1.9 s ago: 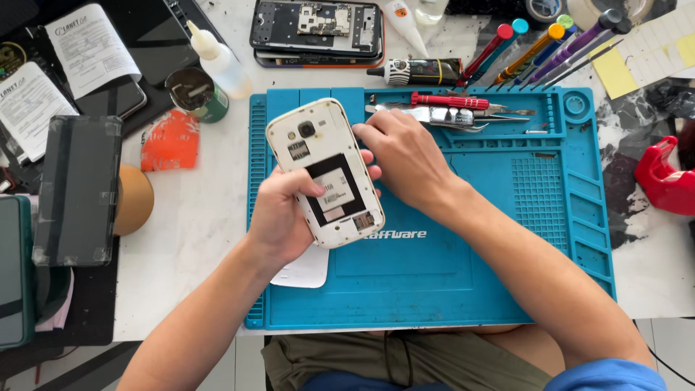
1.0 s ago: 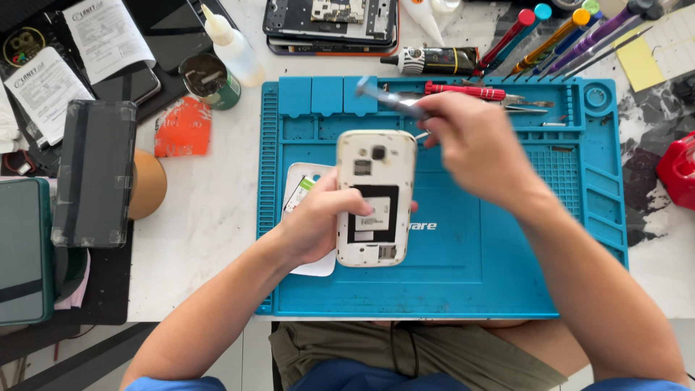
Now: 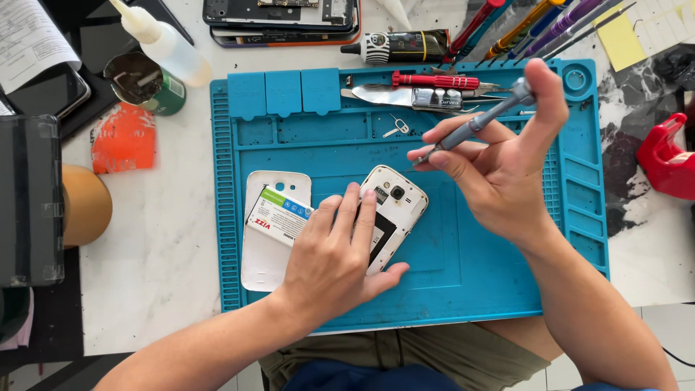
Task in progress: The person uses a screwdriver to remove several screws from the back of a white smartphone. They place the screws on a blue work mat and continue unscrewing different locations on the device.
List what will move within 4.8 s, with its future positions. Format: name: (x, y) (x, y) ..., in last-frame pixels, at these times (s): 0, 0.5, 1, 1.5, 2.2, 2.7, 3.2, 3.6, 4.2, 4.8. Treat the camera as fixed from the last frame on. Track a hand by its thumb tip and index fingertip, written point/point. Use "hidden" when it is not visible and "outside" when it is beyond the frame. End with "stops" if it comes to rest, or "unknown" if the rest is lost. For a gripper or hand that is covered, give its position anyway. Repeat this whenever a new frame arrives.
grey-blue precision screwdriver: (474, 125) (426, 143) (421, 145) (420, 147) (412, 154) (395, 165) stops
left hand: (406, 269)/(370, 192) (389, 230)/(353, 177) (386, 231)/(358, 185) (386, 231)/(358, 186) (381, 232)/(359, 188) (383, 234)/(359, 189) (381, 234)/(359, 190) (387, 234)/(361, 194) (381, 227)/(363, 188) (372, 170)/(411, 115)
right hand: (434, 153)/(528, 75) (405, 168)/(451, 112) (401, 168)/(439, 124) (401, 171)/(435, 129) (392, 168)/(425, 121) (378, 176)/(394, 138) (358, 186)/(348, 173) (370, 179)/(372, 166) (383, 166)/(387, 141) (382, 168)/(386, 134)

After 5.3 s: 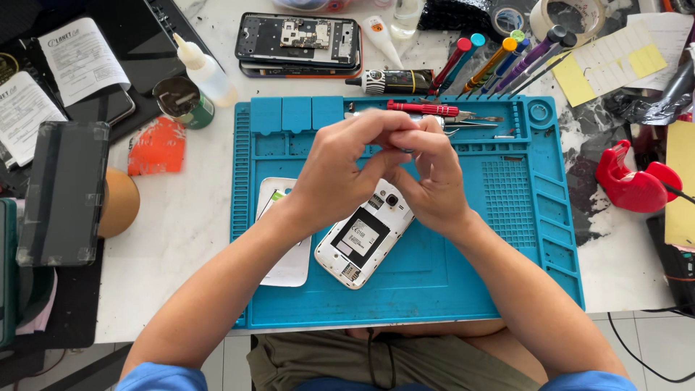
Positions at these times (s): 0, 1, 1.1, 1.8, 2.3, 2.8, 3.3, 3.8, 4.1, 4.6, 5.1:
grey-blue precision screwdriver: (397, 152) (397, 148) (397, 147) (385, 146) (390, 160) (386, 164) (387, 161) (392, 162) (393, 161) (413, 152) (449, 132)
left hand: (405, 148)/(416, 124) (393, 152)/(419, 108) (395, 153)/(422, 116) (404, 152)/(414, 129) (362, 177)/(367, 170) (376, 183)/(374, 180) (377, 180)/(366, 183) (374, 179)/(367, 181) (377, 180)/(371, 175) (368, 173)/(362, 180) (331, 146)/(340, 142)
right hand: (379, 162)/(394, 130) (396, 163)/(396, 135) (400, 164)/(396, 131) (388, 175)/(387, 134) (395, 165)/(391, 132) (394, 162)/(382, 141) (379, 165)/(385, 131) (388, 165)/(388, 137) (382, 167)/(396, 129) (405, 162)/(448, 123) (437, 138)/(496, 98)

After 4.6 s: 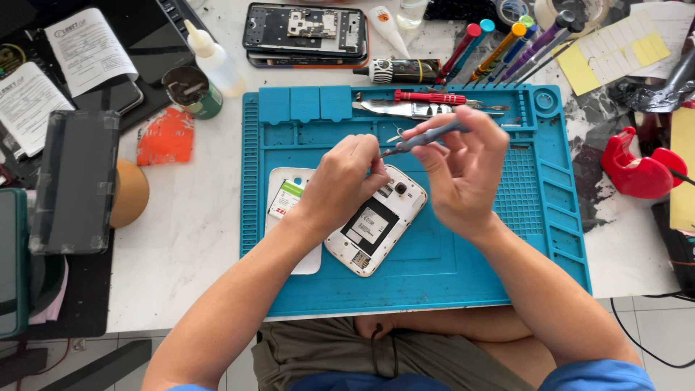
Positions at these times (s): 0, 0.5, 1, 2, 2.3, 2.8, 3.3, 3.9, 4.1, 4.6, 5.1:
grey-blue precision screwdriver: (428, 136) (463, 116) (467, 114) (436, 137) (431, 143) (418, 158) (425, 165) (431, 158) (425, 167) (432, 157) (428, 162)
left hand: (378, 162)/(372, 168) (340, 135)/(350, 131) (338, 131)/(345, 113) (399, 222)/(396, 164) (398, 223)/(396, 169) (406, 222)/(388, 170) (412, 219)/(386, 175) (409, 179)/(440, 120) (419, 160)/(481, 129) (435, 152)/(462, 134) (431, 161)/(470, 134)
right hand: (419, 147)/(464, 105) (451, 123)/(511, 81) (454, 123)/(509, 79) (418, 154)/(445, 106) (411, 158)/(438, 112) (407, 172)/(418, 142) (409, 179)/(430, 150) (421, 173)/(440, 150) (430, 170)/(428, 159) (414, 181)/(435, 147) (427, 167)/(421, 156)

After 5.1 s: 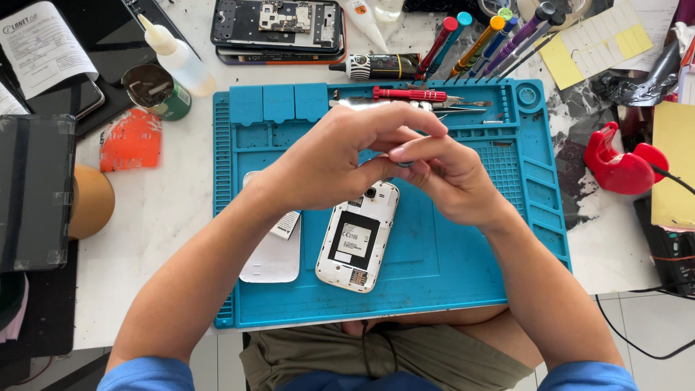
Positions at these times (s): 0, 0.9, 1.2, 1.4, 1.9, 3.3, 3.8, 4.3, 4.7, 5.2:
grey-blue precision screwdriver: (402, 165) (400, 157) (397, 159) (403, 152) (393, 161) (437, 125) (434, 125) (436, 126) (425, 140) (410, 152)
left hand: (404, 165)/(442, 137) (414, 164)/(427, 133) (397, 163)/(445, 126) (417, 160)/(428, 119) (386, 155)/(433, 135) (318, 121)/(318, 128) (304, 133)/(320, 141) (309, 131)/(324, 140) (309, 130)/(325, 136) (322, 134)/(333, 137)
right hand: (403, 170)/(395, 158) (375, 194)/(394, 150) (420, 156)/(394, 145) (400, 173)/(395, 137) (393, 177)/(391, 139) (431, 135)/(475, 81) (427, 136)/(467, 83) (428, 138)/(466, 83) (419, 152)/(436, 103) (406, 167)/(412, 127)

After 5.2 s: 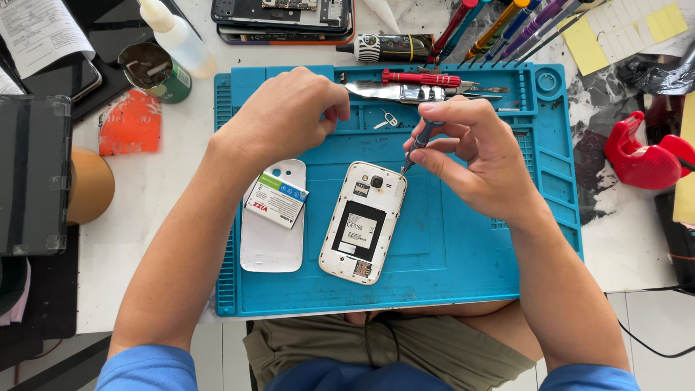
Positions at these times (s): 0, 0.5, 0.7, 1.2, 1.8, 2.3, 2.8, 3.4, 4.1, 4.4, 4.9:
grey-blue precision screwdriver: (421, 140) (418, 160) (412, 156) (425, 156) (433, 162) (429, 160) (423, 158) stops
left hand: (327, 118)/(339, 123) (392, 178)/(400, 154) (411, 154)/(440, 137) (427, 161)/(474, 113) (422, 159)/(475, 112) (436, 156)/(460, 137) (429, 155)/(475, 121) (434, 152)/(476, 116) (425, 157)/(470, 121) (433, 152)/(454, 124) (417, 156)/(469, 119)
right hand: (416, 155)/(425, 113) (423, 173)/(434, 145) (422, 207)/(417, 179) (438, 161)/(441, 151) (420, 176)/(432, 160) (419, 186)/(423, 157) (439, 158)/(427, 155) (436, 161)/(436, 139) (437, 164)/(433, 150) (410, 187)/(421, 132) (430, 168)/(423, 140)

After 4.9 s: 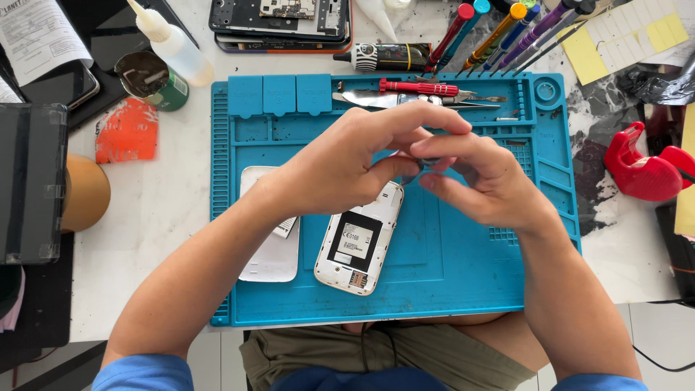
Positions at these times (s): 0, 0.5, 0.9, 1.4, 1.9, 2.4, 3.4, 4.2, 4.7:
grey-blue precision screwdriver: (421, 166) (420, 164) (416, 158) (416, 163) (423, 160) (502, 103) (464, 116) (458, 121) (458, 133)
left hand: (411, 168)/(463, 133) (412, 164)/(459, 122) (395, 193)/(408, 134) (399, 187)/(383, 191) (401, 183)/(391, 187) (381, 150)/(377, 154) (321, 134)/(331, 116) (323, 138)/(331, 118) (400, 237)/(355, 157)
right hand: (426, 179)/(419, 151) (429, 170)/(421, 141) (408, 176)/(414, 137) (408, 180)/(411, 138) (416, 178)/(420, 136) (488, 109)/(552, 43) (444, 126)/(476, 87) (443, 130)/(472, 86) (439, 138)/(480, 101)

